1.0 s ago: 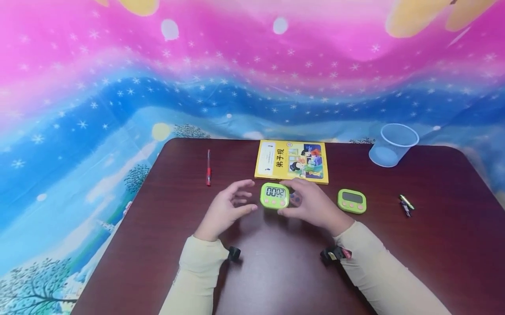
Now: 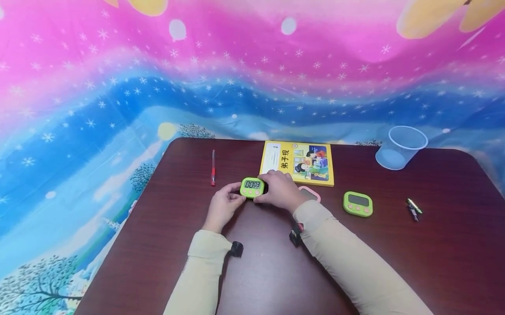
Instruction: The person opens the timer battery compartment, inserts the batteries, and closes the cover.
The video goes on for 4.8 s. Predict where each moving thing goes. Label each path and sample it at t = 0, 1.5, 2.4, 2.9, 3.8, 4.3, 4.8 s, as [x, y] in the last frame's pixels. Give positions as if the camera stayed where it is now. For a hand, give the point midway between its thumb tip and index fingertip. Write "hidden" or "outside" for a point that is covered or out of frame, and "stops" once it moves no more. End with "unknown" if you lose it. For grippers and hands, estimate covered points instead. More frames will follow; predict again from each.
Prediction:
pink digital timer: [310, 194] hidden [306, 197] [306, 198] [306, 206] [307, 217] [310, 218]
left hand: [246, 191] [261, 185] [290, 197] [298, 194] [304, 206] [305, 217] [307, 219]
right hand: [258, 189] [280, 186] [305, 196] [311, 201] [311, 208] [313, 219] [318, 220]

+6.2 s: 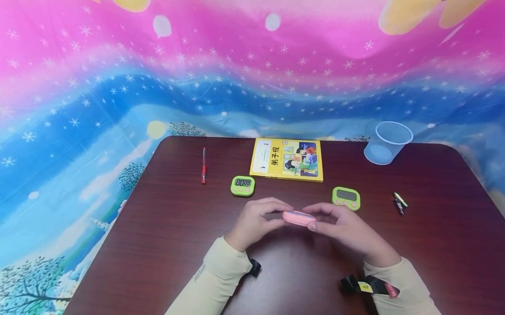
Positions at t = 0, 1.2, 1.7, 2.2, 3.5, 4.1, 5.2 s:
pink battery cover: hidden [297, 205] [298, 203] [297, 199] [307, 205] [308, 204] [315, 203]
left hand: [295, 218] [292, 210] [297, 214] [296, 211] [305, 219] [304, 219] [297, 213]
right hand: [309, 219] [309, 213] [310, 211] [309, 202] [308, 204] [309, 203] [321, 205]

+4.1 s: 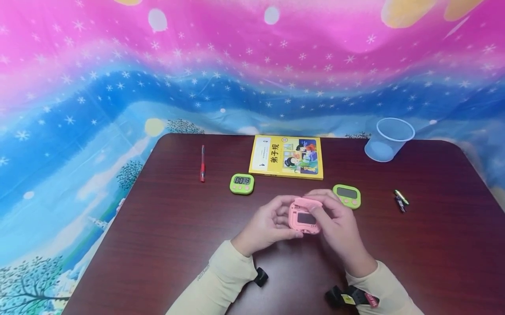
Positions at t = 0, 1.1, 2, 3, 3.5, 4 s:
pink digital timer: [305, 217] [299, 211] stops
pink battery cover: [308, 203] [315, 202] [332, 220] [334, 230] [330, 230] [330, 230]
left hand: [304, 218] [297, 212] stops
right hand: [309, 202] [322, 203] [336, 223] [342, 232] [356, 220] [386, 201]

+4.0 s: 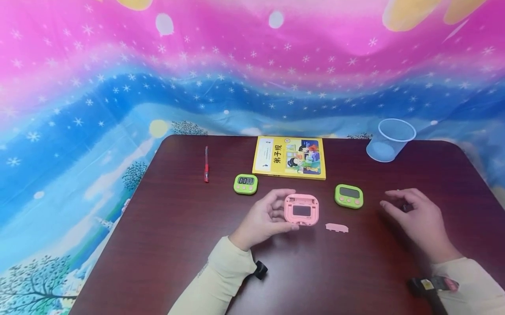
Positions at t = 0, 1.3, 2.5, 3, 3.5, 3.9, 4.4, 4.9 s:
green battery: hidden [410, 192] [339, 200] [314, 202] [314, 202] [310, 203] stops
right hand: [388, 200] [413, 196] [340, 200] [319, 202] stops

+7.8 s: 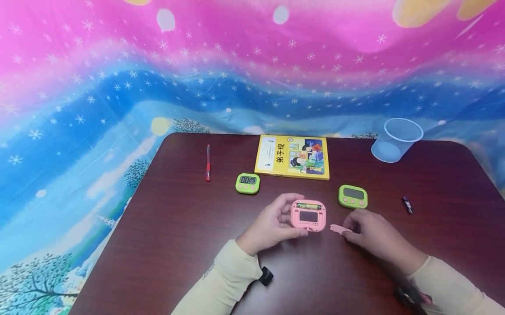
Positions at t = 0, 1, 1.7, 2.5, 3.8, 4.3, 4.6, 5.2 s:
pink digital timer: [309, 215] [309, 216] [309, 217] [309, 218] [305, 215] [299, 213] stops
pink battery cover: [340, 229] [338, 211] [314, 202] [309, 208] [304, 204] [300, 204] stops
left hand: [308, 217] [309, 217] [310, 218] [310, 219] [307, 206] [300, 203] [297, 201] [297, 200]
right hand: [348, 233] [348, 213] [324, 202] [318, 208] [311, 202] [306, 203] stops

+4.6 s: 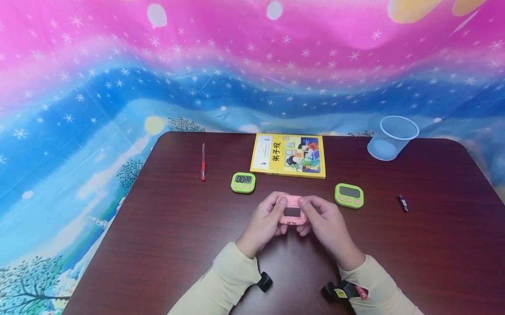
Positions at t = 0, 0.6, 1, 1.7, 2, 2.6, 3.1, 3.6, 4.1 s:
pink digital timer: [293, 210] [293, 210] [293, 208] [294, 207] [294, 207] [297, 201] [295, 204] [297, 205] [295, 200]

